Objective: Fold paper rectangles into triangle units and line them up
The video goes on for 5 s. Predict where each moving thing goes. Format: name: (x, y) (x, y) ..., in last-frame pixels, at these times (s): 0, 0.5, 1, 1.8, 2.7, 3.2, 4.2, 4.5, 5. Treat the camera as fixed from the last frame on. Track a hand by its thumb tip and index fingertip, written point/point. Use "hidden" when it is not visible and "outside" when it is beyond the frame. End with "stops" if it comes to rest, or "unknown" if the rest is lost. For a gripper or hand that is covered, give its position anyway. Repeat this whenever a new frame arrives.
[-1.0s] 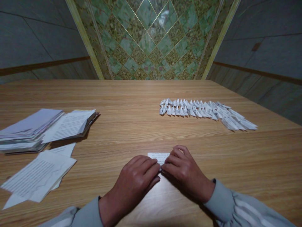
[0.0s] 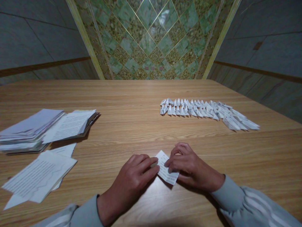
small printed paper being folded: (164, 167) (161, 165) (159, 166) (160, 165) (160, 166) (157, 162) (159, 155) stops
left hand: (157, 174)/(161, 168) (156, 184)/(161, 180) (154, 183)/(160, 180) (159, 219)/(164, 176) (151, 209)/(163, 175) (145, 173)/(149, 168) (156, 168)/(159, 170) (156, 165)/(154, 168) (153, 161)/(150, 164)
right hand: (170, 171)/(170, 174) (169, 165)/(170, 166) (161, 161)/(167, 159) (161, 162)/(166, 156) (171, 156)/(168, 139) (157, 177)/(157, 155) (168, 157)/(163, 156) (171, 164)/(165, 166) (162, 162)/(165, 163)

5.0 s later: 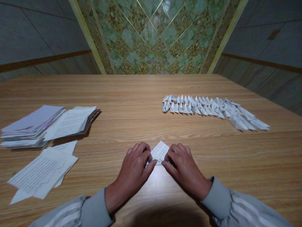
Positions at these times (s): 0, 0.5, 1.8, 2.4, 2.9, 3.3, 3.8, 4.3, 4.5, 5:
small printed paper being folded: (160, 154) (160, 154) (160, 152) (161, 153) (164, 150) (164, 160) (162, 162) (161, 165) stops
left hand: (154, 160)/(151, 163) (153, 160)/(150, 163) (159, 164)/(159, 163) (157, 161)/(157, 160) (153, 158)/(158, 153) (157, 163)/(158, 164) (159, 189)/(164, 173) (157, 191)/(163, 181) (155, 190)/(163, 181) (158, 194)/(168, 173)
right hand: (163, 162)/(166, 163) (163, 161)/(166, 162) (161, 165)/(163, 162) (163, 159)/(166, 162) (167, 157)/(169, 161) (168, 161)/(168, 165) (172, 170)/(169, 167) (167, 163)/(170, 164) stops

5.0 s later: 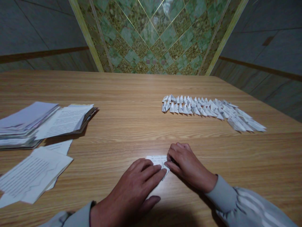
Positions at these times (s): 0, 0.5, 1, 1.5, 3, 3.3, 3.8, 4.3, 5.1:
left hand: (158, 195)/(168, 174) (156, 196)/(168, 176) (155, 194)/(167, 176) (154, 203)/(167, 176) (153, 209)/(167, 177) (157, 213)/(169, 180) (163, 222)/(170, 181) (164, 219)/(169, 180) (166, 218)/(169, 179)
right hand: (166, 163)/(169, 163) (166, 163)/(169, 163) (166, 163)/(169, 163) (171, 159)/(168, 154) (169, 162)/(169, 160) (170, 163)/(169, 160) (168, 164)/(167, 161) (169, 165)/(172, 165) (171, 164)/(174, 164)

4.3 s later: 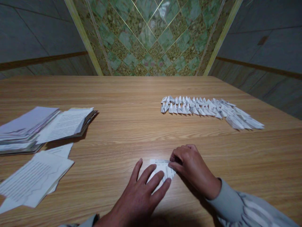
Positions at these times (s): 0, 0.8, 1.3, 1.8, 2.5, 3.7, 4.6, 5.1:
small printed paper being folded: (164, 170) (164, 169) (164, 169) (165, 169) (165, 169) (165, 169) (160, 173) (168, 187)
left hand: (166, 220)/(170, 180) (167, 219)/(170, 179) (166, 218)/(170, 179) (165, 219)/(169, 179) (165, 216)/(169, 179) (165, 217)/(170, 180) (154, 175)/(154, 153) (158, 185)/(159, 157)
right hand: (169, 165)/(173, 165) (171, 164)/(174, 163) (169, 162)/(172, 165) (180, 155)/(176, 160) (179, 157)/(178, 163) (170, 163)/(171, 164) (167, 161)/(164, 168) (165, 177)/(171, 184)

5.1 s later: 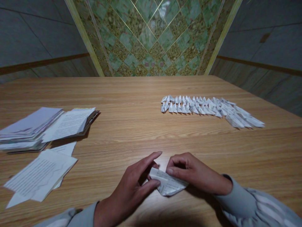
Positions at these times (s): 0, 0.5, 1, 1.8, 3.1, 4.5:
small printed paper being folded: (167, 183) (170, 188) (170, 190) (167, 180) (162, 168) (163, 177)
left hand: (158, 182)/(158, 155) (158, 184)/(158, 155) (159, 184)/(158, 156) (164, 203)/(158, 153) (156, 179)/(157, 152) (155, 169)/(155, 173)
right hand: (165, 173)/(171, 180) (165, 171)/(169, 183) (165, 174)/(169, 185) (166, 165)/(169, 173) (164, 170)/(171, 172) (169, 172)/(170, 172)

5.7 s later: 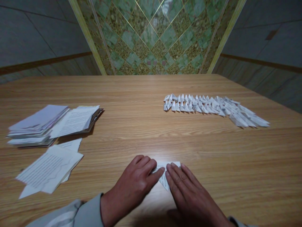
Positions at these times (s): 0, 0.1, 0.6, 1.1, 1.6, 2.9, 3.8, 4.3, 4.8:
small printed paper being folded: (167, 173) (166, 173) (165, 173) (165, 172) (165, 172) (163, 165) (166, 166) (160, 160) (161, 161)
left hand: (159, 178)/(164, 171) (157, 177)/(163, 170) (149, 178)/(155, 171) (157, 182)/(162, 171) (149, 179)/(157, 170) (157, 161)/(157, 164) (158, 168)/(163, 165) (161, 163)/(161, 147) (159, 165)/(158, 168)
right hand: (167, 204)/(164, 174) (170, 203)/(165, 174) (176, 196)/(172, 172) (164, 194)/(164, 168) (173, 189)/(174, 169) (170, 157)/(169, 159) (170, 153)/(164, 156) (169, 161)/(166, 161) (165, 164)/(169, 168)

